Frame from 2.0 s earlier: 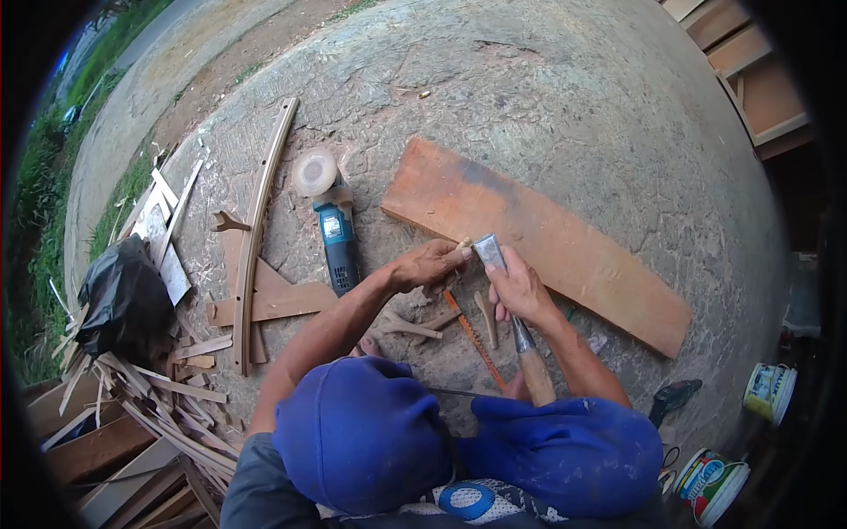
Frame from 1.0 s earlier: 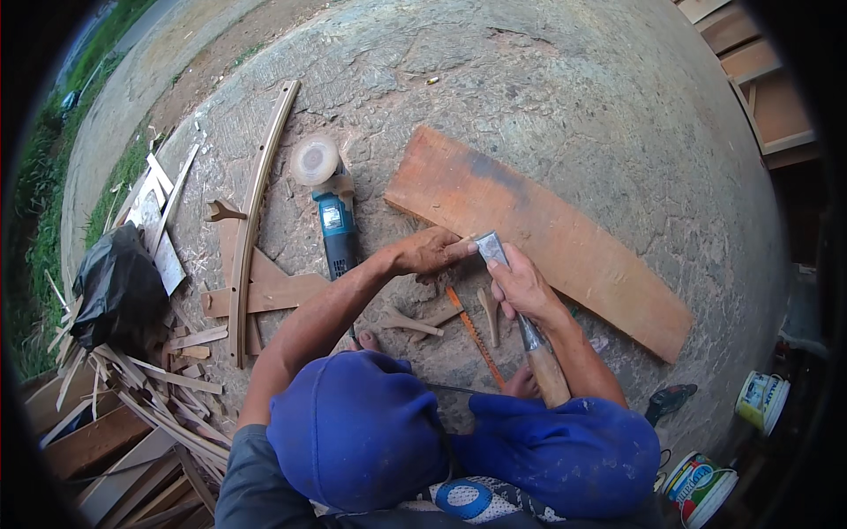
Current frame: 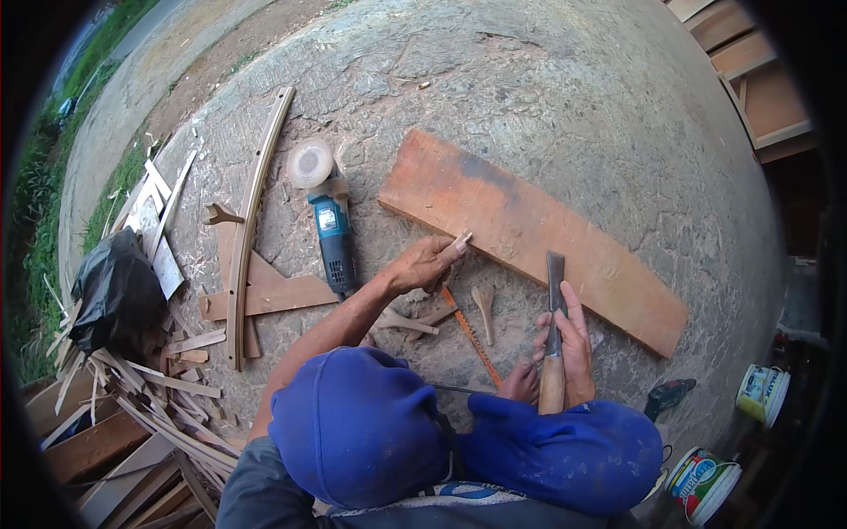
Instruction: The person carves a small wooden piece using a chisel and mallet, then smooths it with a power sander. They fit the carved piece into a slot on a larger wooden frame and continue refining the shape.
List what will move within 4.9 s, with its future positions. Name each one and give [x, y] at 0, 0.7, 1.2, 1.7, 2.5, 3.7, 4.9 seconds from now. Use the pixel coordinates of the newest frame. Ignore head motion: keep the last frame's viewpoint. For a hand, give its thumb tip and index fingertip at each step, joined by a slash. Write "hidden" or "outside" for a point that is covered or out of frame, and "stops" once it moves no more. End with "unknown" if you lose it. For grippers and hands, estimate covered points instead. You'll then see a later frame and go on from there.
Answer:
wood-handled chisel: [553, 336] [615, 299] [573, 179] [526, 167] [511, 172] [531, 172] [526, 179]
right hand: [561, 313]/[561, 289] [600, 296]/[598, 269] [541, 171]/[549, 177] [496, 159]/[506, 149] [478, 164]/[487, 164] [499, 161]/[501, 160] [491, 170]/[494, 170]

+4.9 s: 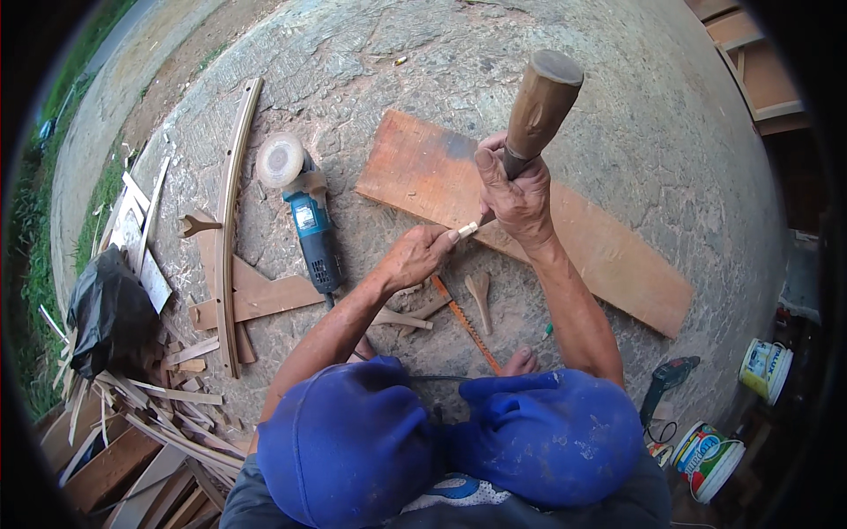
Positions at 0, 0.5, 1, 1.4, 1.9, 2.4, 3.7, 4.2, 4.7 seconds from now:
wood-handled chisel: [516, 161] [503, 162] [495, 172] [512, 167] [509, 159] [501, 161] [485, 160] [521, 160] [499, 163]
right hand: [476, 153]/[479, 152] [464, 154]/[467, 156] [459, 163]/[463, 163] [471, 158]/[474, 159] [470, 151]/[474, 153] [463, 155]/[468, 158] [448, 159]/[456, 149] [478, 153]/[481, 154] [461, 157]/[465, 158]

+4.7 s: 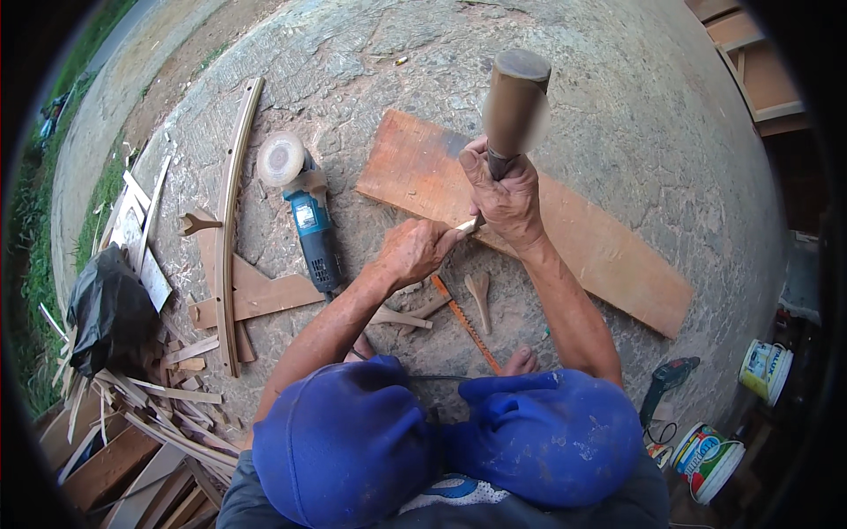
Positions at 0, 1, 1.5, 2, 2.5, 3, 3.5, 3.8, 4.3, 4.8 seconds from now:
wood-handled chisel: [499, 163] [521, 167] [505, 168] [490, 187] [516, 169] [497, 170] [528, 166] [516, 166] [500, 167] [499, 164]
right hand: [462, 156]/[465, 157] [482, 156]/[483, 159] [465, 159]/[468, 165] [454, 173]/[460, 173] [475, 159]/[478, 163] [457, 163]/[463, 164] [484, 155]/[484, 161] [476, 156]/[478, 161] [459, 160]/[462, 166] [460, 156]/[461, 162]

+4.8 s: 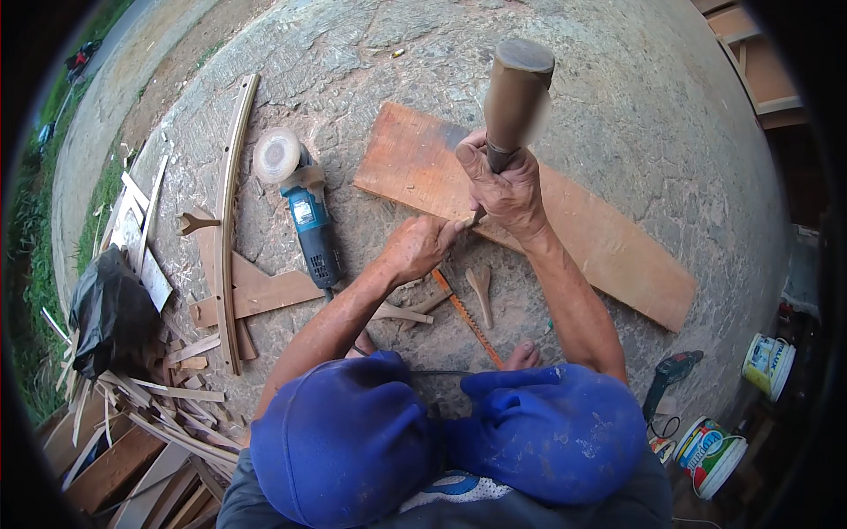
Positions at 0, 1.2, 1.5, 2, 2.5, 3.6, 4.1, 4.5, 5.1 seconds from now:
wood-handled chisel: [499, 156] [508, 156] [505, 156] [510, 171] [508, 159] [573, 181] [524, 270] [517, 291] [529, 282]
small forked wooden peg: [455, 229] [460, 230] [460, 229] [458, 232] [458, 232] [435, 241] [414, 238] [444, 243] [441, 234]
left hand: [462, 223]/[441, 240] [466, 230]/[444, 246] [467, 230]/[447, 243] [462, 229]/[440, 247] [463, 230]/[445, 239] [442, 223]/[452, 244] [405, 202]/[436, 232] [453, 231]/[469, 232] [451, 228]/[444, 245]
right hand: [459, 148]/[460, 155] [466, 150]/[467, 155] [464, 148]/[465, 152] [471, 159]/[476, 160] [466, 151]/[469, 155] [529, 166]/[530, 147] [511, 279]/[510, 242] [519, 274]/[506, 259] [518, 278]/[527, 255]

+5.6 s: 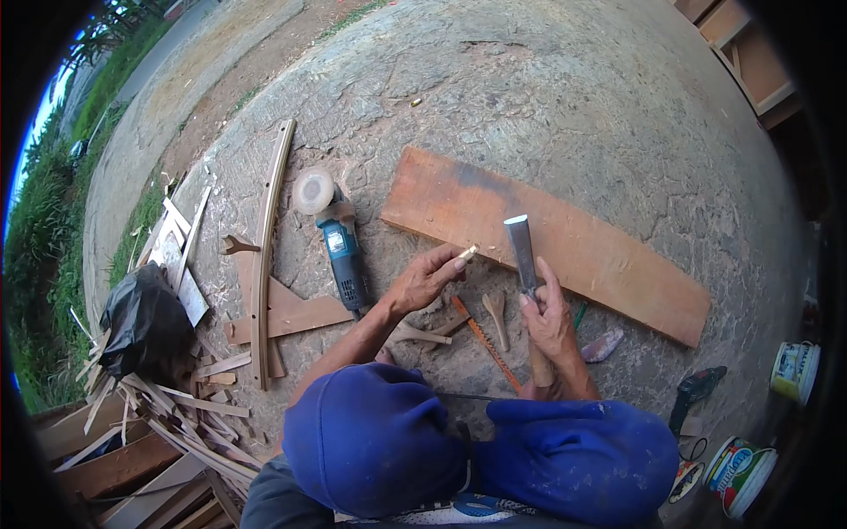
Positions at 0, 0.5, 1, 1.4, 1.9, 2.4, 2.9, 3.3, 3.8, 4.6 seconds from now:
wood-handled chisel: [533, 307] [598, 290] [623, 282] [612, 284] stops
small forked wooden peg: [457, 263] [459, 267] [459, 275] [419, 263] [444, 207] [425, 201] [457, 235] [439, 231] hidden hidden
left hand: [463, 260]/[471, 266] [464, 264]/[479, 260] [453, 255]/[471, 260] [423, 243]/[437, 243] [371, 276]/[349, 254] [370, 273]/[328, 244] [338, 278]/[313, 261] [356, 305]/[337, 311] [354, 310]/[341, 310] [351, 317]/[359, 309]
right hand: [528, 299]/[543, 259] [594, 282]/[607, 252] [616, 276]/[625, 251] [548, 274]/[553, 241] [434, 224]/[429, 191] [410, 200]/[420, 204] [445, 235]/[460, 241] [428, 235]/[442, 237] [351, 259]/[326, 258] [344, 259]/[331, 261]

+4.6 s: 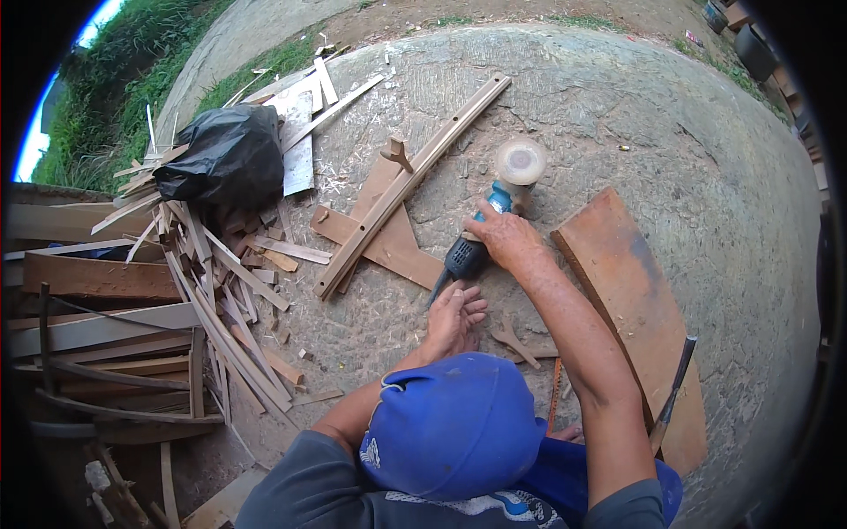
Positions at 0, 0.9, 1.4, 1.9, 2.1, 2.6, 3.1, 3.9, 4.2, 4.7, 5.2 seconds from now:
small forked wooden peg: hidden hidden hidden [561, 198] [583, 200] [587, 227] [593, 219] [588, 210] stops
blue angle grinder with sanding disc: [494, 208] [492, 208] [495, 208] [502, 208] [498, 214] [512, 222] [520, 221] stops
left hand: [459, 287]/[465, 283] [451, 276]/[460, 284] [490, 256]/[470, 209] [503, 239]/[483, 214] [502, 245]/[482, 218] [511, 252]/[494, 225] [514, 251]/[498, 223] unknown
right hand: [491, 234]/[475, 227] [482, 235]/[467, 229] [493, 240]/[486, 214] [557, 203]/[567, 198] [581, 210]/[589, 198] [587, 235]/[589, 223] [588, 219]/[588, 219] [584, 211]/[586, 208] [584, 213]/[587, 210] [584, 210]/[586, 208] [586, 208]/[589, 204]

